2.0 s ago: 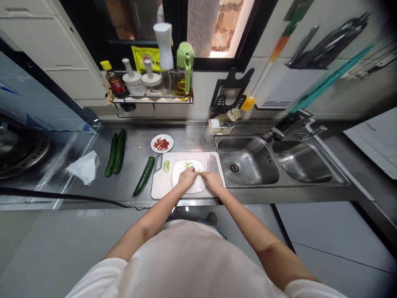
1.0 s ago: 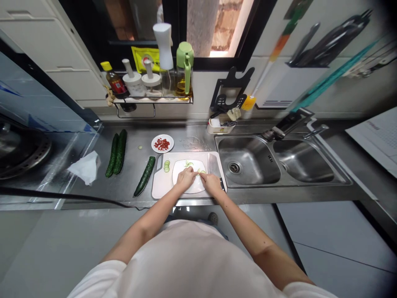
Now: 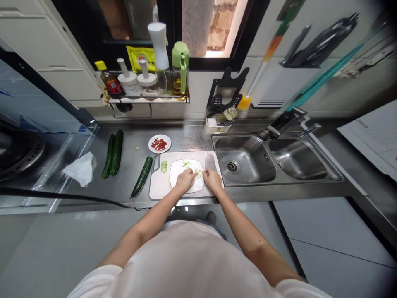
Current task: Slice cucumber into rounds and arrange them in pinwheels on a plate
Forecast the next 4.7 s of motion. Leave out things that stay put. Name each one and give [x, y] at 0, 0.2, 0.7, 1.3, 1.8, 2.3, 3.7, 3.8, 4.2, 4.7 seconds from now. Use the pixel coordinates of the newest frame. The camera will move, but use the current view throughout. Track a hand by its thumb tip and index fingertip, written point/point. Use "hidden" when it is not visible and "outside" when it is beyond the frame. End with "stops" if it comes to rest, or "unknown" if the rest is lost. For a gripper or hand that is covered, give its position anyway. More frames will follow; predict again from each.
left hand: [194, 176]/[197, 175] [193, 177]/[197, 175] [193, 177]/[198, 175] [193, 176]/[197, 174] [193, 178]/[197, 175] [194, 177]/[197, 176] [161, 173]/[162, 171] [160, 172]/[160, 170] [164, 170]/[160, 169] [163, 170]/[163, 169]
right hand: [205, 172]/[205, 174] [205, 172]/[204, 174] [205, 172]/[204, 173] [202, 171]/[204, 171] [199, 171]/[203, 170] [202, 169]/[205, 170] [204, 174]/[206, 177] [204, 174]/[205, 178] [203, 178]/[203, 181] [203, 179]/[204, 182]

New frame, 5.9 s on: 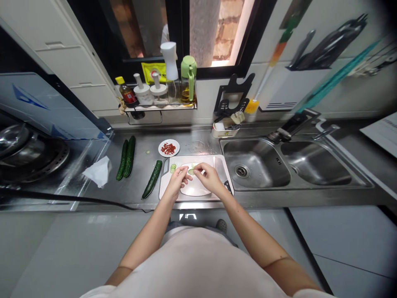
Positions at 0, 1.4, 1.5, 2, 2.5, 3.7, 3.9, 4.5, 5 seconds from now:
thin cucumber slice: [190, 171] [193, 169] [193, 170] [194, 183] [194, 187] stops
left hand: [188, 167]/[188, 167] [194, 170]/[191, 162] [194, 171]/[192, 163] [192, 183]/[193, 176] [191, 186]/[194, 183] [193, 187]/[195, 185] [193, 187]/[195, 184] [192, 186]/[195, 184] [190, 184]/[192, 180]
right hand: [195, 170]/[194, 172] [196, 171]/[197, 175] [196, 171]/[197, 175] [197, 184]/[196, 186] [197, 186]/[197, 189] [196, 192]/[195, 190] stops

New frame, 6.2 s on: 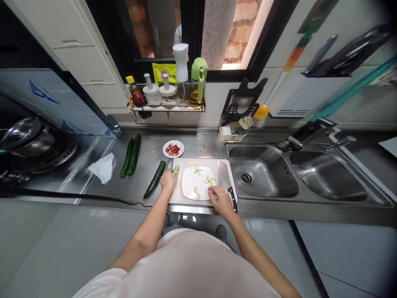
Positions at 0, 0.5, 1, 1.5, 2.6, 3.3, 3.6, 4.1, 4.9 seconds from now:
thin cucumber slice: [176, 171] [176, 171] [198, 184] [198, 186] [198, 184] [195, 182] [195, 187] [196, 191] [196, 192]
left hand: [176, 173]/[173, 172] [175, 174]/[176, 173] [198, 184]/[196, 182] [198, 179]/[200, 186] [200, 185]/[198, 177] [193, 183]/[193, 179] [192, 188]/[192, 187] [194, 193]/[194, 193] [194, 192]/[193, 193]
right hand: [210, 191]/[208, 191] [211, 191]/[208, 192] [200, 185]/[198, 183] [201, 183]/[201, 187] [199, 185]/[200, 187] [198, 181]/[198, 183] [198, 185]/[197, 186] [200, 189]/[198, 191] [199, 189]/[199, 190]

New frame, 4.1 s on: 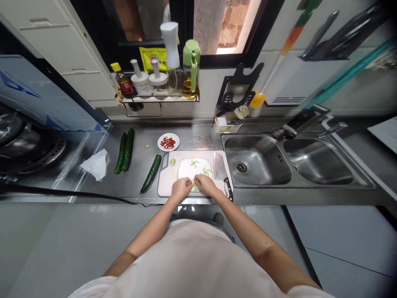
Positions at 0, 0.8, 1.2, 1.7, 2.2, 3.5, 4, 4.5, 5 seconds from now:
left hand: [191, 185]/[192, 184] [191, 184]/[190, 185] [193, 183]/[190, 184] [192, 184]/[190, 184] [193, 183]/[190, 184] [189, 188]/[193, 186] [185, 184]/[189, 180] [171, 169]/[171, 165] [172, 163]/[170, 162]
right hand: [197, 181]/[195, 182] [196, 181]/[196, 182] [196, 181]/[196, 182] [198, 181]/[199, 181] [196, 181]/[198, 180] [199, 183]/[198, 186] [201, 180]/[198, 177] [207, 181]/[204, 179] [206, 182]/[203, 181]

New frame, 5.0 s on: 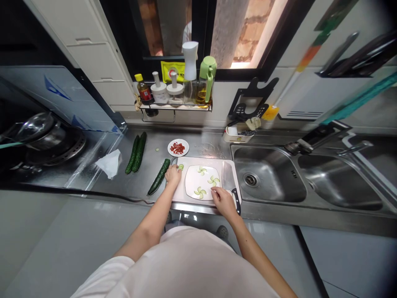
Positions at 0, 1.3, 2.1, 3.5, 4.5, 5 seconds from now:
thin cucumber slice: [180, 168] [198, 173] [196, 176] [191, 176] stops
left hand: [180, 169]/[177, 167] [198, 174]/[195, 170] [197, 177]/[195, 170] [188, 177]/[192, 171] stops
right hand: [213, 191]/[210, 190] [201, 175]/[199, 177] [199, 178]/[198, 179] [193, 178]/[191, 179] stops

